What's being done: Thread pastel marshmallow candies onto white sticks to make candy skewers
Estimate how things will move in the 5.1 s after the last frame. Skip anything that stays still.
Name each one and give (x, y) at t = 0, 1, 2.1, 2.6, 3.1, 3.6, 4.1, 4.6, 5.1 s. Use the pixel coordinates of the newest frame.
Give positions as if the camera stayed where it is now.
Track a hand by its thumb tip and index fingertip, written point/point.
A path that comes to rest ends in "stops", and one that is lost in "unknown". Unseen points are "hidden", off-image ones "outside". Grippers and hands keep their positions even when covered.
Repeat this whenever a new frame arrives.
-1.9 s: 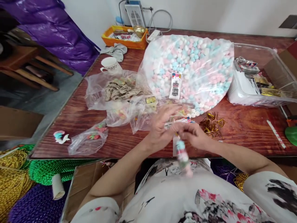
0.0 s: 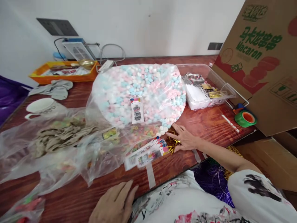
stack of printed candy wrappers: (137, 111) (134, 112) (161, 70) (158, 72) stops
large plastic bag of pastel marshmallows: (138, 99) (138, 99) (138, 99) (140, 97) (127, 95) (140, 102) (138, 104) (140, 107) (143, 100)
left hand: (128, 195)/(132, 185) (139, 144)/(140, 140) (145, 147)/(145, 149) (128, 139)/(125, 132) (131, 148)/(131, 137) (146, 185)/(150, 186) (156, 189)/(155, 181) (138, 139)/(137, 142) (142, 134)/(144, 130)
right hand: (174, 152)/(167, 134) (133, 116)/(135, 103) (162, 71)/(164, 64) (140, 116)/(127, 113) (147, 119)/(146, 123) (195, 159)/(192, 164) (174, 162)/(164, 164) (179, 112)/(173, 111) (147, 138)/(148, 134)

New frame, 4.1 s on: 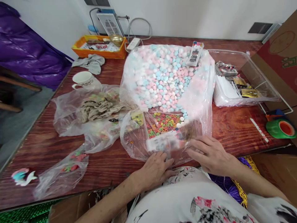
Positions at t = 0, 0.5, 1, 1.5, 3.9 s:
large plastic bag of pastel marshmallows: (168, 90) (169, 92) (171, 86) (173, 87) (175, 92)
pile of colorful ring candies: (163, 124) (163, 124) (163, 123) (168, 134) (159, 141)
left hand: (174, 173)/(173, 165) (161, 124)/(160, 127) (164, 120)/(166, 116) (169, 142)/(169, 132) (172, 112)/(171, 109)
right hand: (197, 155)/(187, 155) (205, 105)/(198, 103) (169, 124)/(169, 121) (174, 137)/(169, 130) (184, 109)/(181, 111)

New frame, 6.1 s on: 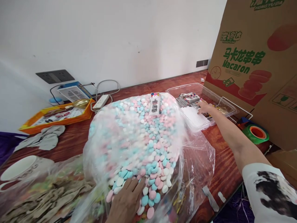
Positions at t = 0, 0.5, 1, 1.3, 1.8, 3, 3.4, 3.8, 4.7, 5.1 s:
bundle of white sticks: hidden (201, 112) (206, 101) (253, 122) (199, 184) (166, 218) (175, 221) outside (183, 211) (188, 222)
blue marshmallow: hidden hidden hidden hidden (132, 215) outside outside outside (171, 215) (178, 222)
left hand: (137, 188)/(146, 180) (137, 188)/(146, 179) (139, 186)/(146, 179) (141, 190)/(145, 182) outside/(136, 207) outside outside outside outside/(158, 219) outside/(157, 220)
right hand: (199, 113)/(197, 107) (196, 110)/(197, 108) (201, 100)/(201, 102) (231, 118)/(236, 124) (193, 201)/(191, 188) outside outside outside outside outside

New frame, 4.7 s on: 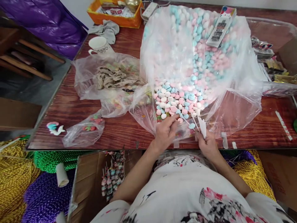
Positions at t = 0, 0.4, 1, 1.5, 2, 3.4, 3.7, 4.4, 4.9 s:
bundle of white sticks: (202, 128) (202, 136) (195, 135) (195, 142) (195, 137) (193, 135) (190, 132) (193, 133) (192, 135)
blue marshmallow: (192, 126) (195, 132) (191, 131) (190, 134) (190, 134) (187, 134) stops
pink marshmallow: hidden (179, 121) (177, 120) (178, 121) (183, 124) (185, 132) stops
left hand: (181, 125)/(185, 120) (180, 123)/(181, 122) (180, 124)/(179, 118) (181, 124)/(180, 119) (182, 128)/(184, 124) (168, 120)/(170, 116) (168, 119)/(168, 118) (171, 122)/(169, 115) (172, 123)/(171, 120)
right hand: (196, 133)/(194, 137) (204, 142)/(198, 140) (201, 142)/(192, 137) (202, 147)/(191, 138) (200, 144)/(192, 139) (195, 142)/(189, 140) (193, 140)/(188, 140) (193, 139)/(189, 141) (195, 141)/(188, 138)

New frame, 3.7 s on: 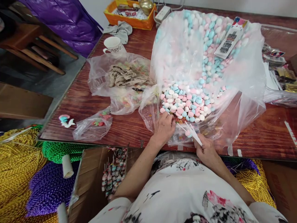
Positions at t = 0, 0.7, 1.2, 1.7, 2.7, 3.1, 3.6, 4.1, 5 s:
bundle of white sticks: (195, 136) (199, 136) (198, 138) (198, 139) (219, 131) (213, 134) (214, 133) (209, 133) (199, 135)
blue marshmallow: (190, 135) (192, 135) (192, 135) (192, 136) (205, 128) (202, 131) (204, 130) (200, 130) (192, 132)
pink marshmallow: (187, 133) (190, 133) (190, 133) (189, 134) (203, 126) (201, 129) (202, 128) (198, 129) (190, 130)
orange ring candy: hidden (178, 122) (180, 122) (180, 125) (202, 123) (199, 126) (200, 126) (195, 126) (188, 128)
left hand: (174, 121)/(174, 119) (178, 123)/(176, 117) (179, 125)/(179, 122) (178, 126)/(178, 124) (182, 122)/(188, 116) (176, 116)/(182, 116) (185, 111)/(185, 107) (182, 114)/(183, 107) (181, 124)/(186, 120)
right hand: (198, 144)/(193, 143) (198, 143)/(195, 145) (201, 144)/(193, 141) (199, 143)/(192, 142) (206, 134)/(207, 143) (205, 136)/(205, 142) (207, 136)/(206, 141) (205, 137)/(202, 140) (199, 141)/(193, 138)

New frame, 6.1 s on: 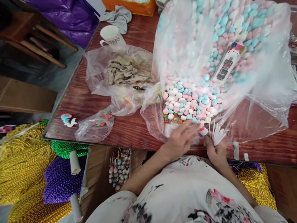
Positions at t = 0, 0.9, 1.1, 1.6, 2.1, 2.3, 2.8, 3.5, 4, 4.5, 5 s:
bundle of white sticks: (218, 134) (207, 136) (214, 137) (209, 144) (203, 143) (201, 143) (208, 144) (222, 137) (220, 142) (212, 142) (221, 139)
blue marshmallow: (204, 133) (200, 136) (205, 135) (199, 141) (196, 140) (195, 140) (194, 141) (206, 134) (205, 137) (201, 138) (205, 136)
pink marshmallow: (203, 131) (198, 134) (204, 133) (197, 139) (194, 139) (193, 139) (192, 139) (204, 133) (204, 135) (199, 135) (203, 134)
orange ring candy: (202, 129) (197, 132) (202, 131) (195, 137) (194, 137) (191, 137) (191, 138) (203, 131) (202, 134) (198, 134) (202, 132)
pink marshmallow: (201, 125) (194, 129) (200, 127) (191, 133) (190, 134) (189, 134) (188, 134) (203, 127) (201, 131) (195, 130) (200, 128)
green ring candy: hidden hidden hidden (182, 127) (183, 129) (184, 130) (184, 132) (201, 124) (197, 128) (190, 127) (197, 125)
left hand: (191, 134)/(197, 126) (185, 128)/(187, 127) (187, 127)/(188, 127) (184, 133)/(180, 124) (185, 135)/(184, 129) (186, 134)/(186, 130) (186, 134)/(185, 131) (179, 118)/(178, 108) (177, 111)/(180, 109) (189, 127)/(187, 118) (190, 130)/(184, 121)
right hand: (206, 138)/(206, 145) (205, 142)/(202, 145) (210, 141)/(207, 145) (205, 147)/(204, 154) (206, 149)/(198, 144) (204, 149)/(198, 145) (199, 146)/(198, 152) (207, 139)/(206, 147) (208, 144)/(207, 149) (205, 144)/(204, 149) (207, 141)/(206, 148)

